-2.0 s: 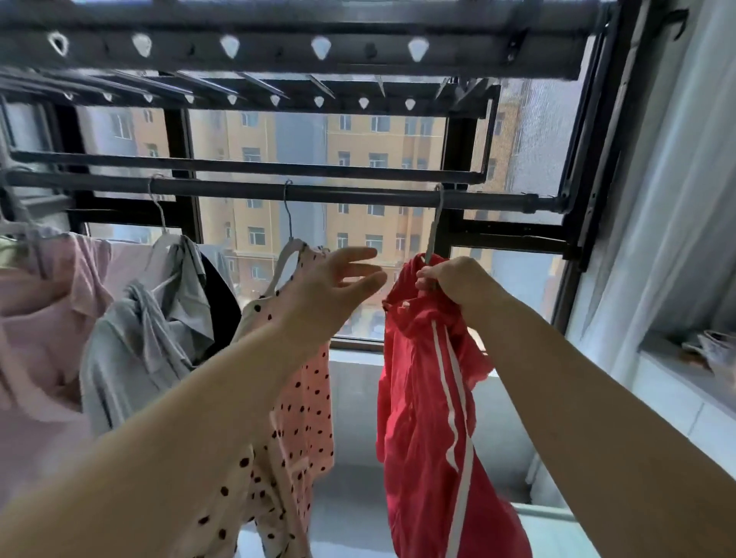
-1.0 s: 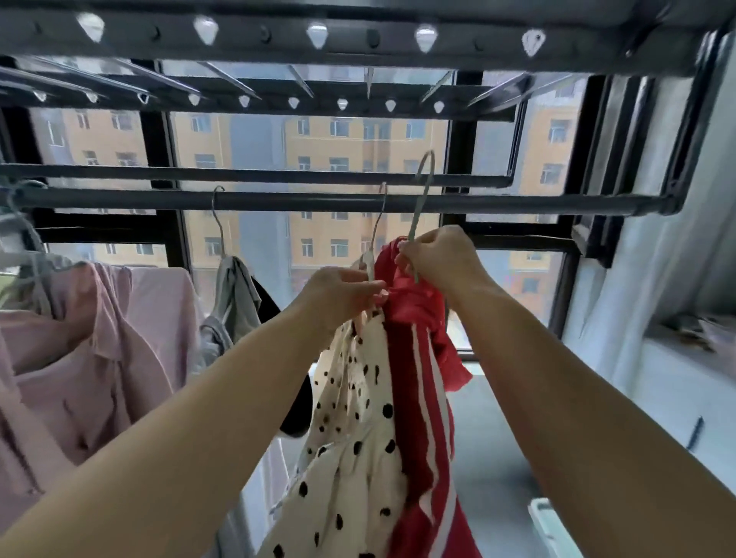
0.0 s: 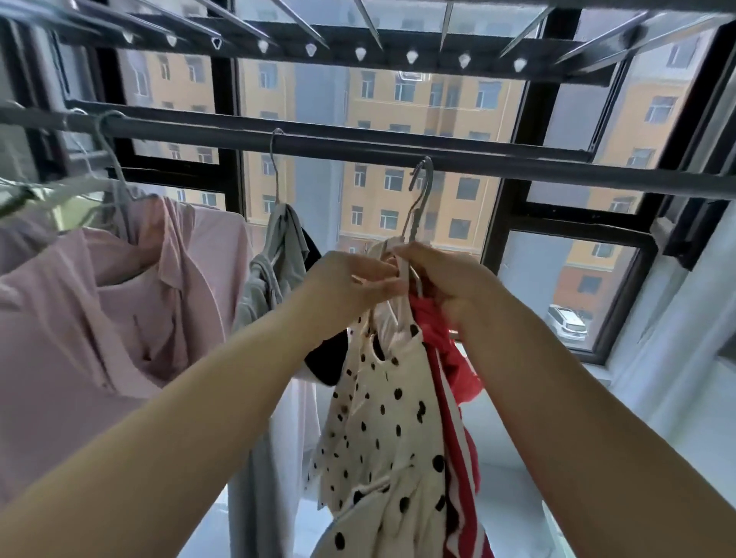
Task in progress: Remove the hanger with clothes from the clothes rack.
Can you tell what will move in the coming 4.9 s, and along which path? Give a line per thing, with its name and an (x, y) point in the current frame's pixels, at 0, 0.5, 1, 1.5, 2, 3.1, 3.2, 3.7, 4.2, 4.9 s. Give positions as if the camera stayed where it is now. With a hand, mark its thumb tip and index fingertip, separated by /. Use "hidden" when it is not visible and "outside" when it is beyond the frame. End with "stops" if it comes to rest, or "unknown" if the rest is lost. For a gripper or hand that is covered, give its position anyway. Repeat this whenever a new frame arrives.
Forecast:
red jacket with white stripes: (454, 414) (408, 419) (315, 372) (280, 365) (246, 379) (212, 253) (189, 250) (116, 370) (83, 383) (104, 378)
cream polka-dot top: (385, 431) (321, 432) (138, 427) (111, 347) (45, 380) (58, 428) outside outside outside outside
gray garment on hanger: (270, 334) (258, 366) (239, 358) (192, 335) hidden (182, 418) (150, 414) (52, 396) (69, 387) (93, 373)
light pink shirt on hanger: (103, 334) (103, 334) (103, 334) (103, 334) (103, 334) (80, 369) (83, 364) (104, 356) (108, 346) (115, 397)
mauve garment on hanger: (23, 242) (23, 242) (23, 242) (23, 242) (23, 242) (23, 242) (23, 242) (23, 242) (23, 242) outside
green wire hanger: (419, 224) (359, 226) (305, 220) (286, 199) (257, 199) hidden hidden hidden hidden hidden
white hanger with metal hook: (399, 259) (340, 262) (301, 238) (283, 236) hidden hidden hidden hidden hidden hidden
left hand: (410, 280)/(408, 271) (277, 224)/(258, 204) (274, 243)/(287, 219) (230, 206)/(249, 168) (243, 254)/(258, 249) (18, 249)/(13, 246) (30, 250)/(38, 241) (55, 252)/(82, 225) (35, 246)/(49, 206) (8, 195)/(20, 174)
right hand: (384, 256)/(392, 269) (332, 252)/(331, 271) (298, 195)/(289, 244) (258, 213)/(262, 239) (229, 232)/(236, 246) (172, 260)/(207, 234) (154, 253)/(174, 220) (116, 235)/(131, 216) (100, 176)/(132, 177) (83, 237)/(118, 215)

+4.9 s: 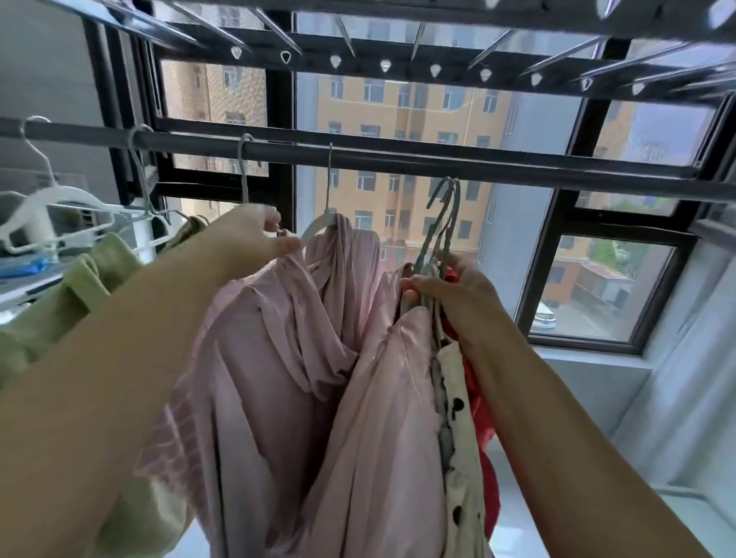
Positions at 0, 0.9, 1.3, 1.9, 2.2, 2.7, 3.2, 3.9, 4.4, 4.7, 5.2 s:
red jacket with white stripes: (481, 426) (449, 429) (430, 502) outside outside outside (300, 525) (320, 554) (282, 502) (266, 505) (214, 556)
cream polka-dot top: (460, 449) (400, 453) (344, 535) outside outside outside outside outside outside outside outside
light pink shirt on hanger: (379, 437) (372, 425) (367, 416) (339, 445) (277, 441) (241, 423) (217, 421) (235, 511) (212, 457) (184, 445) (109, 475)
mauve garment on hanger: (270, 380) (322, 390) (326, 466) (314, 456) (245, 465) (217, 430) (191, 445) (213, 514) (191, 460) (162, 453) (81, 491)
pink striped top on hanger: (178, 437) (178, 437) (178, 437) (178, 437) (192, 406) (180, 386) (159, 473) (213, 546) (191, 501) (157, 490) (66, 544)
green hoodie on hanger: (81, 322) (81, 322) (81, 322) (81, 322) (81, 322) (81, 322) (81, 322) (67, 447) (81, 399) (98, 365) outside
left hand: (303, 241)/(283, 215) (356, 259)/(364, 249) (390, 319)/(400, 316) (312, 293)/(301, 259) (211, 271)/(182, 240) (222, 249)/(246, 231) (259, 330)/(290, 310) (123, 246)/(103, 210) (106, 271)/(89, 275) (82, 225)/(101, 218) (111, 398)/(156, 372)
right hand: (406, 283)/(417, 256) (399, 258)/(414, 234) (393, 273)/(407, 275) (357, 308)/(377, 289) (316, 313)/(337, 296) (293, 287)/(318, 276) (278, 278)/(325, 265) (277, 340)/(311, 312) (262, 323)/(297, 296) (252, 303)/(283, 279) (181, 307)/(256, 288)

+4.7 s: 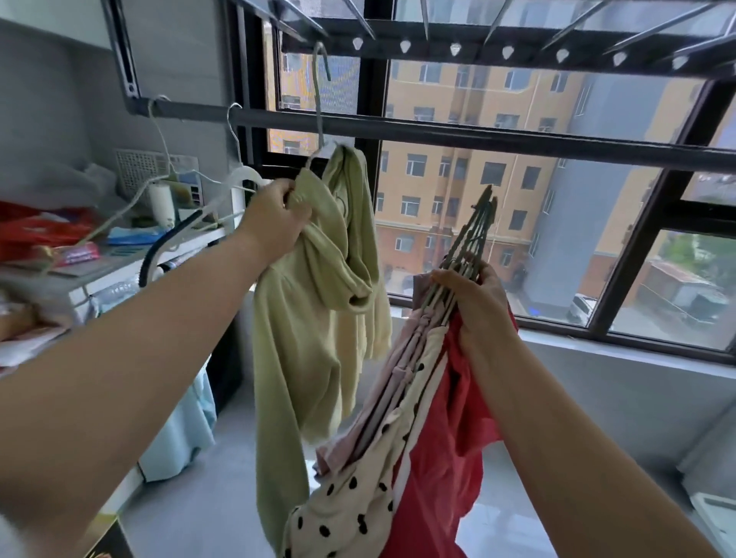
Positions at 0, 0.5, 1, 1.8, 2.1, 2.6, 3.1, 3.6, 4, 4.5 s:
red jacket with white stripes: (446, 443) (412, 475) (399, 530) outside hidden hidden hidden hidden hidden hidden
cream polka-dot top: (368, 477) (308, 514) outside outside hidden hidden hidden hidden hidden hidden
light pink shirt on hanger: (391, 385) (346, 396) (333, 487) hidden hidden hidden hidden hidden hidden hidden
mauve garment on hanger: (377, 389) (331, 405) hidden hidden hidden hidden hidden hidden hidden hidden
pink striped top on hanger: (357, 420) (304, 450) (301, 531) hidden hidden hidden hidden hidden hidden hidden
green hoodie on hanger: (316, 316) (246, 486) outside outside hidden hidden hidden hidden hidden hidden
left hand: (303, 203)/(312, 198) (353, 341)/(367, 325) (374, 405)/(377, 374) outside unknown
right hand: (430, 276)/(449, 257) (387, 275)/(424, 263) (387, 338)/(410, 317) (421, 503)/(426, 422) outside unknown

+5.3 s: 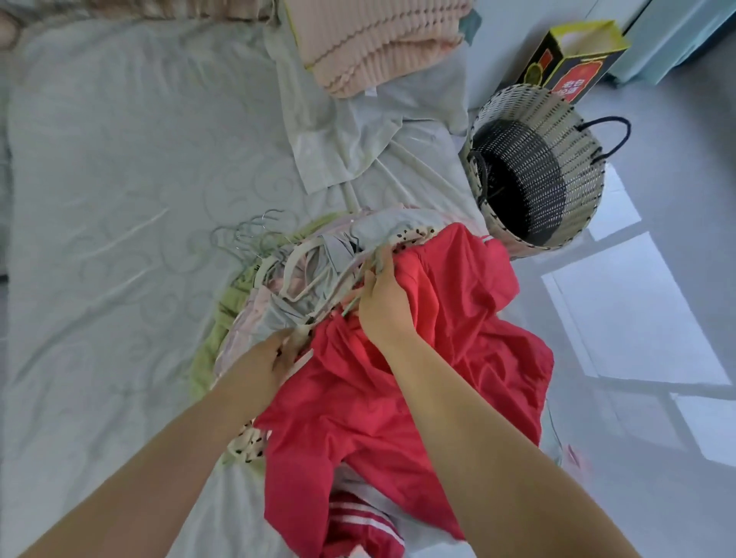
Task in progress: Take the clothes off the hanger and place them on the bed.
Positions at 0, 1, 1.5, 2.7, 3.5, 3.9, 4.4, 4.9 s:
red jacket with white stripes: (385, 385) (442, 469) (393, 428) (399, 422) (409, 424) (392, 406) (409, 404) (414, 413)
green wire hanger: hidden hidden outside (554, 452) outside outside outside (505, 557)

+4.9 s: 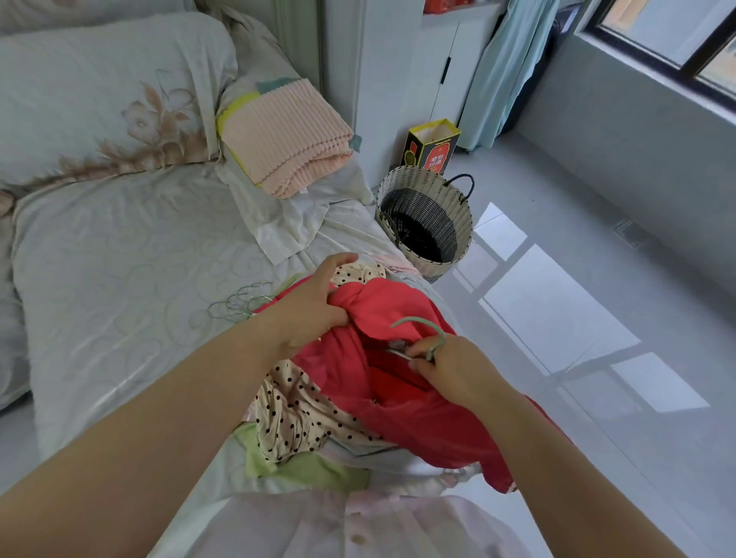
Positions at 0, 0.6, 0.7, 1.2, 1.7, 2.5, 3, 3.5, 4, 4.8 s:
red jacket with white stripes: (385, 368) (402, 374) (408, 374) (419, 372) (408, 381) (371, 381) (371, 381) (345, 355) (352, 370) (294, 370)
green wire hanger: (420, 351) (462, 341) (469, 339) (485, 343) (486, 357) (385, 267) (308, 268) (161, 266) (180, 273) (180, 273)
left hand: (344, 319)/(366, 262) (337, 327)/(364, 315) (350, 342)/(365, 334) (372, 337)/(382, 328) (370, 342)/(391, 341) (337, 245)/(295, 205) (189, 294)/(205, 304) (123, 317)/(133, 310) (236, 325)/(215, 314) (262, 358)/(281, 344)
right hand: (409, 354)/(399, 351) (474, 337)/(460, 330) (483, 330)/(472, 322) (385, 342)/(391, 338) (416, 344)/(399, 335) (360, 223)/(345, 234) (344, 282)/(335, 284) (365, 358)/(385, 347) (367, 349)/(384, 326) (318, 409)/(328, 386)

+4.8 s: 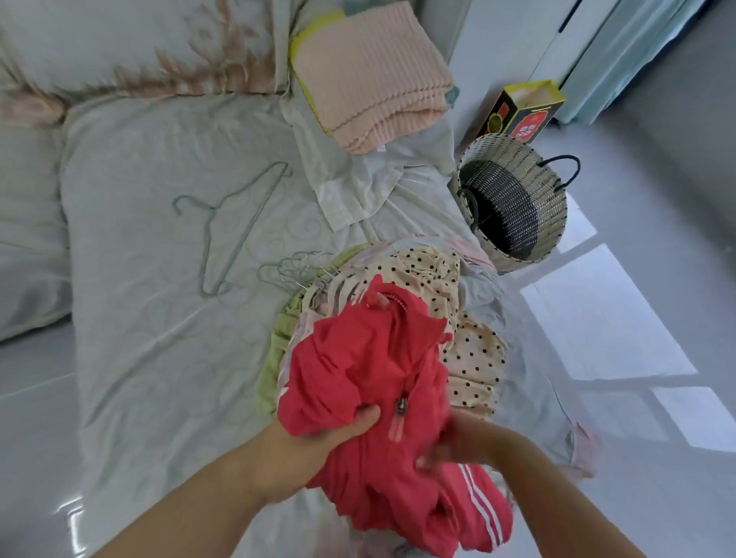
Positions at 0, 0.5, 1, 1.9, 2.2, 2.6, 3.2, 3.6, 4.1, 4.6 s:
red jacket with white stripes: (379, 408) (222, 477) (234, 446) (248, 499) stops
cream polka-dot top: (443, 328) (443, 328) (384, 331) (457, 399) (482, 442) (497, 544) outside outside outside (463, 542)
white hanger with metal hook: (351, 288) (351, 288) (326, 283) (434, 303) (524, 413) outside outside outside outside outside
left hand: (388, 454)/(391, 400) (144, 392)/(156, 409) (207, 364)/(193, 366) (335, 298)/(322, 249) (416, 316)/(397, 312) (381, 345)/(379, 348) (376, 446)/(350, 448) (371, 426)/(367, 445) (398, 418)/(390, 440) (450, 446)/(425, 444)
right hand: (413, 477)/(400, 413) (242, 433)/(252, 378) (328, 331)/(333, 310) (456, 325)/(453, 334) (542, 427)/(522, 441) (523, 419)/(538, 506) (606, 496)/(583, 497) outside/(688, 462) (444, 456)/(445, 438) (508, 440)/(509, 433)

